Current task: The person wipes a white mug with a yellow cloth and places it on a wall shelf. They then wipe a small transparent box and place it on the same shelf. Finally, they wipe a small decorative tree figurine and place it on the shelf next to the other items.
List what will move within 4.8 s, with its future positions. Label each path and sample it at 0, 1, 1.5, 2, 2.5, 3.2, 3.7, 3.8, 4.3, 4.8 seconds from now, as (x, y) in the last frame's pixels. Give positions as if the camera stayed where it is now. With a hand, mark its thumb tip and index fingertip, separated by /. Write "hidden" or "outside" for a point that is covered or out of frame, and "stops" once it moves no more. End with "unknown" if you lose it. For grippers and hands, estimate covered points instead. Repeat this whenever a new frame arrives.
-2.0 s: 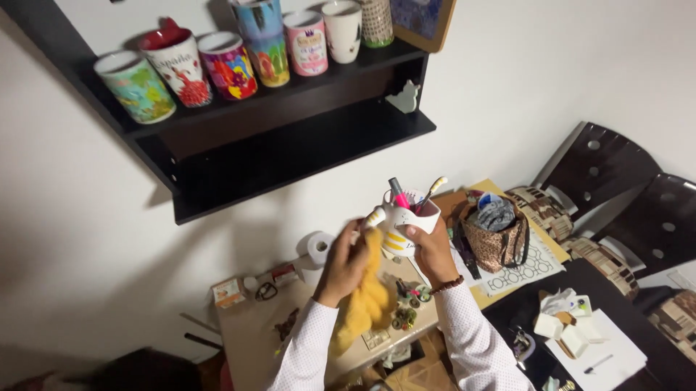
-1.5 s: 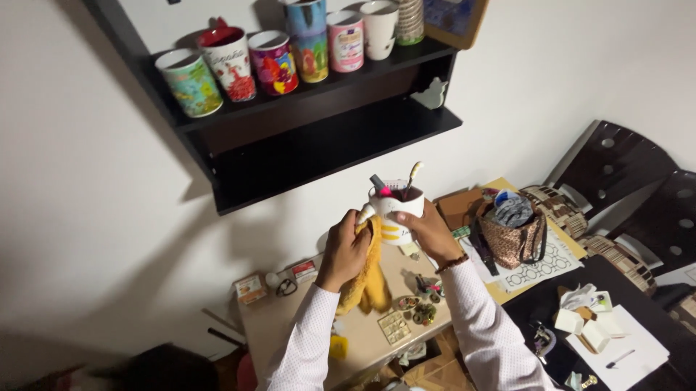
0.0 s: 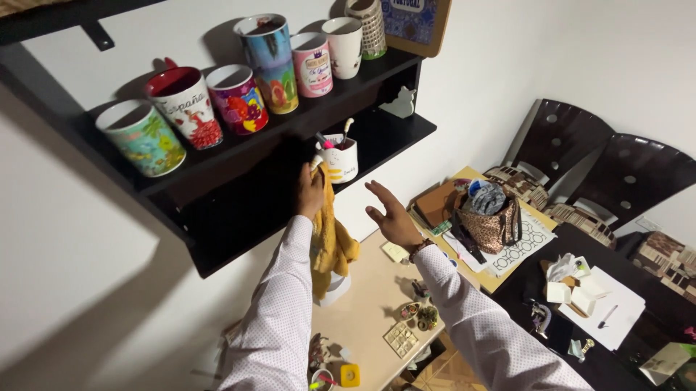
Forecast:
white mug with yellow stripes holding pens: (339, 160) (375, 118) (376, 110) (377, 110) (377, 120) (377, 120) (377, 120) (377, 120) hidden hidden
yellow cloth: (329, 239) (372, 198) (377, 182) (378, 185) (379, 207) (431, 335) (474, 305) (478, 309) (472, 318) (436, 353)
left hand: (316, 173)/(308, 164) (358, 130)/(352, 126) (360, 121)/(356, 121) (357, 118)/(343, 117) (366, 168)/(364, 163) (413, 295)/(415, 293) (468, 300)/(462, 317) (472, 309)/(465, 325) (476, 345)/(474, 348) (414, 342)/(421, 337)
right hand: (366, 207)/(367, 183) (386, 168)/(387, 146) (384, 173)/(389, 144) (391, 197)/(399, 164) (405, 258)/(416, 217) (437, 324)/(437, 318) (481, 312)/(478, 288) (486, 311)/(480, 291) (483, 327)/(474, 318) outside/(444, 370)

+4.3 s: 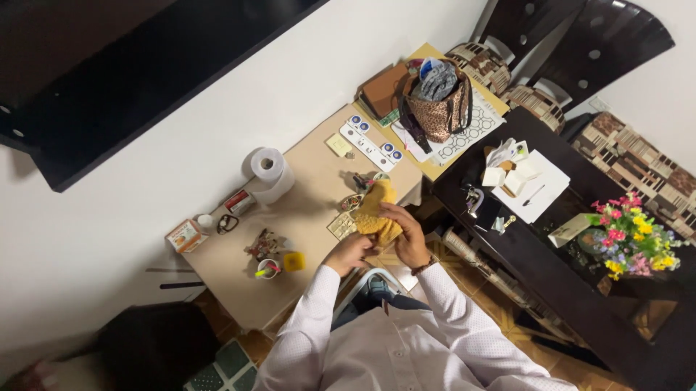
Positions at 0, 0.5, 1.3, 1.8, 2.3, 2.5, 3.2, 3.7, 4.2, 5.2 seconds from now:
yellow cloth: (376, 215) (342, 248) (372, 253) (398, 245) (383, 256) (380, 255) (384, 253) (404, 253) (395, 240) (369, 210)
small transparent compartment box: (343, 226) (343, 226) (343, 226) (343, 226) (344, 230) (348, 229) (347, 229) (379, 242) (374, 240) (347, 203)
left hand: (377, 240)/(378, 242) (323, 239)/(334, 233) (361, 232)/(364, 234) (376, 240)/(371, 236) (350, 245)/(339, 239) (356, 244)/(336, 224) (355, 245)/(334, 224) (385, 268)/(360, 223) (374, 270)/(365, 225) (340, 238)/(338, 186)
right hand: (385, 223)/(378, 215) (365, 281)/(342, 265) (376, 250)/(380, 247) (404, 241)/(404, 242) (389, 242)/(390, 240) (382, 242)/(383, 243) (385, 244)/(386, 246) (416, 230)/(405, 226) (398, 211)/(382, 207) (387, 161)/(379, 161)

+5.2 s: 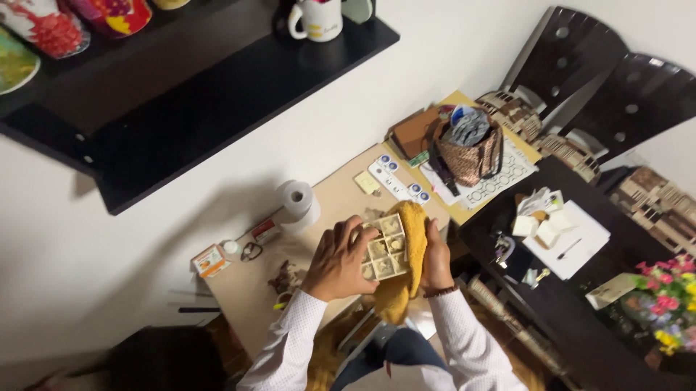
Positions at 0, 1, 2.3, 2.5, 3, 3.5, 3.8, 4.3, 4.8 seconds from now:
yellow cloth: (406, 258) (453, 237) (401, 279) (404, 280) (414, 248) (418, 260) (411, 258) (407, 249) (399, 276)
small transparent compartment box: (382, 248) (423, 239) (365, 269) (368, 270) (367, 266) (375, 265) (371, 265) (368, 260) (362, 240)
left hand: (374, 283)/(377, 233) (400, 277)/(420, 222) (353, 300)/(380, 249) (355, 299)/(382, 250) (352, 295)/(379, 246) (357, 293)/(386, 246) (354, 297)/(387, 249) (355, 288)/(381, 241) (354, 271)/(362, 222)
right hand: (428, 212)/(417, 209) (463, 234)/(446, 197) (403, 221)/(408, 217) (408, 223)/(410, 219) (424, 233)/(414, 223) (415, 231)/(412, 219) (396, 231)/(399, 224) (405, 247)/(396, 220) (394, 256)/(393, 236)

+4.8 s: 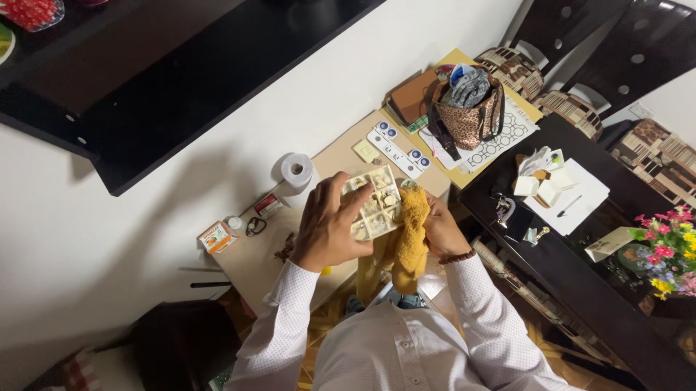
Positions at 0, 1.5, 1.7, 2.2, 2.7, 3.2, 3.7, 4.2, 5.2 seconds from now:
yellow cloth: (409, 239) (405, 243) (413, 238) (423, 242) (412, 229) (388, 231) (397, 230) (393, 233) (375, 257)
small transparent compartment box: (373, 204) (391, 202) (394, 201) (384, 218) (364, 207) (360, 215) (360, 215) (361, 205) (356, 201)
left hand: (366, 236)/(373, 187) (384, 237)/(359, 183) (404, 245)/(369, 189) (390, 223)/(362, 188) (359, 210)/(329, 197) (363, 217)/(335, 210) (360, 220)/(333, 209) (355, 211)/(326, 203) (350, 210)/(320, 208)
right hand: (404, 220)/(401, 201) (401, 226)/(403, 217) (414, 213)/(407, 219) (419, 204)/(435, 227) (408, 221)/(412, 185) (385, 216)/(391, 207) (401, 195)/(398, 212) (405, 220)/(401, 217) (370, 225)/(374, 237)

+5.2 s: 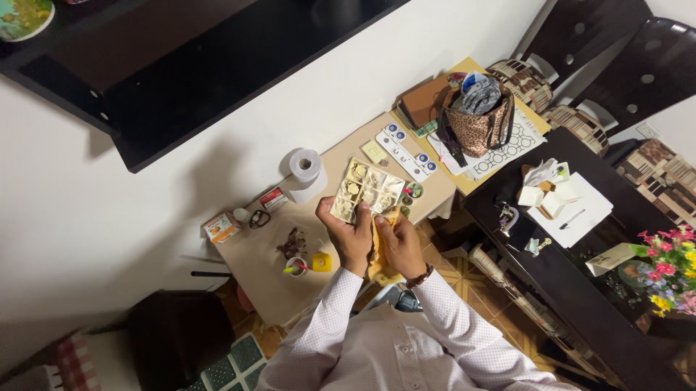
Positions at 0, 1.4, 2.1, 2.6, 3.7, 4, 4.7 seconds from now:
yellow cloth: (383, 250) (370, 253) (380, 219) (361, 196) (301, 210) (302, 224) (278, 215)
small transparent compartment box: (368, 193) (348, 194) (365, 160) (351, 129) (221, 94) (197, 90) (145, 94)
left hand: (362, 202)/(332, 198) (335, 190)/(311, 173) (323, 138)/(319, 127) (349, 155)/(308, 121) (190, 99)/(179, 97) (160, 92)/(151, 94) (159, 102)/(142, 104)
right hand: (380, 218)/(383, 230) (390, 217)/(389, 197) (389, 169)/(379, 172) (362, 146)/(355, 144) (284, 170)/(285, 141) (291, 174)/(292, 148) (266, 171)/(264, 155)

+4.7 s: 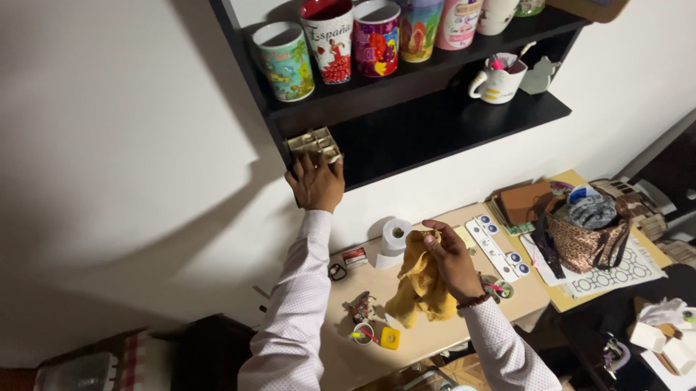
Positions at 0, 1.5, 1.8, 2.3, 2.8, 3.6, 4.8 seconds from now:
yellow cloth: (421, 279) (464, 303) (499, 338) (517, 353) (545, 364) (495, 389) (474, 340)
left hand: (341, 159)/(322, 157) (443, 268)/(444, 239) (495, 309)/(501, 302) (513, 305)/(516, 324) (523, 335)/(513, 332) (533, 388)/(508, 386) (470, 325)/(452, 322)
right hand: (422, 237)/(419, 222) (476, 280)/(488, 267) (513, 308)/(526, 294) (542, 348)/(539, 353) (562, 351)/(559, 355) (517, 384)/(515, 373) (504, 339)/(502, 332)

